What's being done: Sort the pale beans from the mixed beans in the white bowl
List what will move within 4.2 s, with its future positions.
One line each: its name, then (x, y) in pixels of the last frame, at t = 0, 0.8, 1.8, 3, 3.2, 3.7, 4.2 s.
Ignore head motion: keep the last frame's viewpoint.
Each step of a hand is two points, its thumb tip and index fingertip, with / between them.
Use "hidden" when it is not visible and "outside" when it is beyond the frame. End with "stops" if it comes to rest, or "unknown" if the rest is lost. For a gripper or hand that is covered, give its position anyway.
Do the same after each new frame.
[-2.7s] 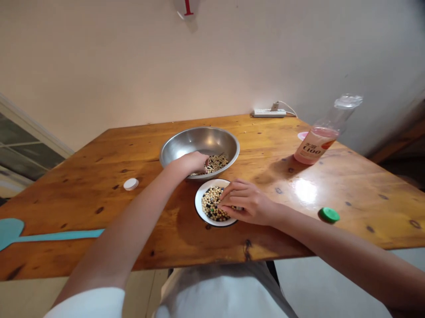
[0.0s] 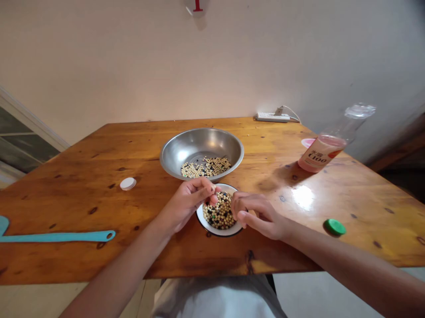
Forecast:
pale bean: (214, 188) (220, 201) (222, 202) (221, 192) stops
left hand: (221, 188)/(212, 195) (225, 205)/(216, 203) (228, 209)/(219, 205) (225, 189)/(220, 194) (223, 190)/(219, 197) (223, 194)/(221, 196) (221, 195)/(220, 197)
right hand: (240, 213)/(251, 229) (239, 221)/(250, 237) (237, 222)/(250, 237) (223, 203)/(229, 213) (224, 202)/(223, 209) (230, 199)/(229, 208) (231, 199)/(236, 213)

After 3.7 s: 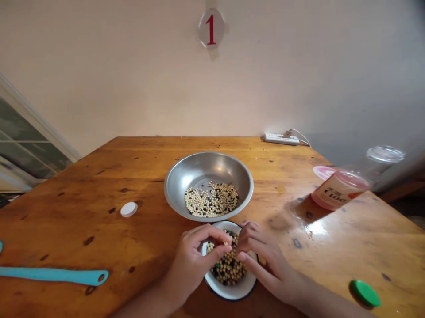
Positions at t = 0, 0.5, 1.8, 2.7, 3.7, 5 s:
pale bean: (228, 245) (231, 242) (232, 245) (238, 254) (238, 250) (232, 244)
left hand: (231, 245)/(230, 246) (229, 242)/(228, 245) (228, 244)/(229, 248) (233, 252)/(238, 253) (235, 251)/(245, 248) (229, 242)/(231, 244)
right hand: (241, 254)/(238, 263) (241, 253)/(247, 270) (243, 255)/(252, 265) (241, 264)/(246, 275) (237, 255)/(243, 265) (234, 252)/(236, 255)

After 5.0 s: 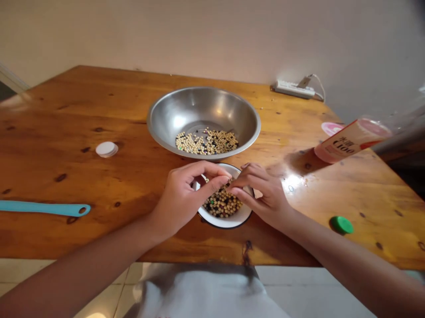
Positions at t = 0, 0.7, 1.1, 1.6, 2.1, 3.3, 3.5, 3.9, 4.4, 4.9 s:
pale bean: (229, 179) (227, 181) (227, 182) (226, 183) (226, 184) (230, 192) (233, 192) (226, 177) (232, 186) hidden
left hand: (226, 178)/(227, 180) (227, 180)/(220, 152) (225, 180)/(223, 158) (224, 182)/(220, 156) (223, 183)/(222, 157) (224, 189)/(233, 170) (227, 189)/(236, 169) (225, 177)/(223, 180) (230, 184)/(227, 190) (220, 188)/(220, 192)
right hand: (229, 189)/(230, 192) (242, 195)/(256, 211) (242, 195)/(258, 212) (238, 197)/(255, 212) (237, 198)/(253, 213) (236, 201)/(249, 215) (237, 198)/(247, 213) (237, 192)/(240, 203) (233, 190)/(230, 191) (243, 191)/(241, 170)

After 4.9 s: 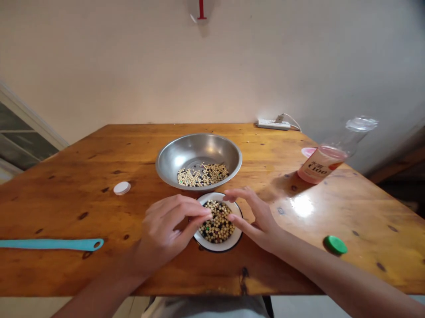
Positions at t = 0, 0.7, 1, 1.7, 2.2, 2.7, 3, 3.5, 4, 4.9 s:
small pinch of pale beans: hidden hidden hidden hidden hidden hidden hidden hidden (218, 176) (222, 200)
left hand: (207, 213)/(207, 216) (196, 179)/(193, 189) (201, 186)/(199, 185) (202, 172)/(203, 169) (214, 175)/(218, 177) (211, 181)/(214, 174) (206, 182)/(207, 175) (201, 170)/(200, 171) (218, 175)/(214, 177) (229, 204)/(218, 203)
right hand: (228, 214)/(225, 197) (229, 216)/(228, 221) (230, 216)/(230, 222) (230, 215)/(231, 220) (229, 214)/(230, 220) (228, 216)/(228, 221) (226, 214)/(228, 220) (226, 214)/(226, 219) (238, 197)/(237, 206) (248, 214)/(256, 231)

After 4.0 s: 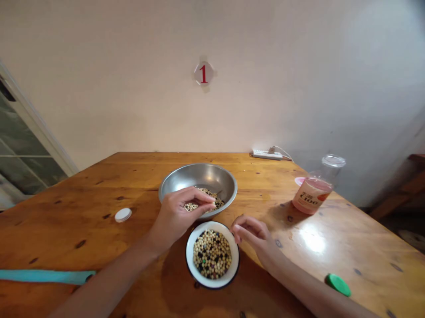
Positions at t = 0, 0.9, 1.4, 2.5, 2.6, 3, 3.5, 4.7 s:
small pinch of pale beans: (214, 205) (217, 228) (215, 225) (218, 226) (218, 226) (220, 227) (211, 220) (214, 219)
left hand: (214, 205)/(211, 206) (223, 232)/(214, 231) (220, 226)/(214, 227) (223, 229)/(216, 228) (224, 229)/(216, 227) (224, 231)/(218, 228) (214, 222)/(212, 221) (217, 224)/(212, 221)
right hand: (232, 226)/(233, 236) (240, 243)/(250, 263) (240, 244)/(253, 260) (237, 245)/(254, 259) (236, 245)/(253, 258) (229, 249)/(247, 263) (228, 252)/(234, 264) (223, 242)/(227, 253)

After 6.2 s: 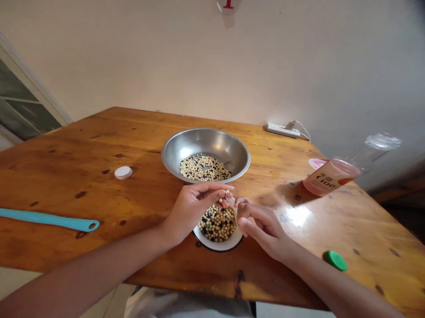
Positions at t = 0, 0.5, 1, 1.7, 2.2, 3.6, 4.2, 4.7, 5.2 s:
small pinch of pale beans: (227, 193) (228, 197) (231, 198) (232, 201) (230, 198) (230, 206) (230, 206) (236, 217) (237, 214)
left hand: (228, 191)/(233, 188) (231, 198)/(234, 186) (232, 197)/(235, 194) (234, 201)/(234, 200) (233, 201)/(230, 189) (238, 215)/(225, 202) (240, 216)/(224, 205) (237, 221)/(228, 203) (237, 214)/(237, 206)
right hand: (241, 218)/(247, 235) (241, 218)/(247, 236) (238, 214)/(241, 228) (235, 211)/(232, 216) (242, 211)/(246, 225) (247, 224)/(255, 241) (247, 222)/(255, 240) (245, 224)/(248, 240) (240, 218)/(236, 227)

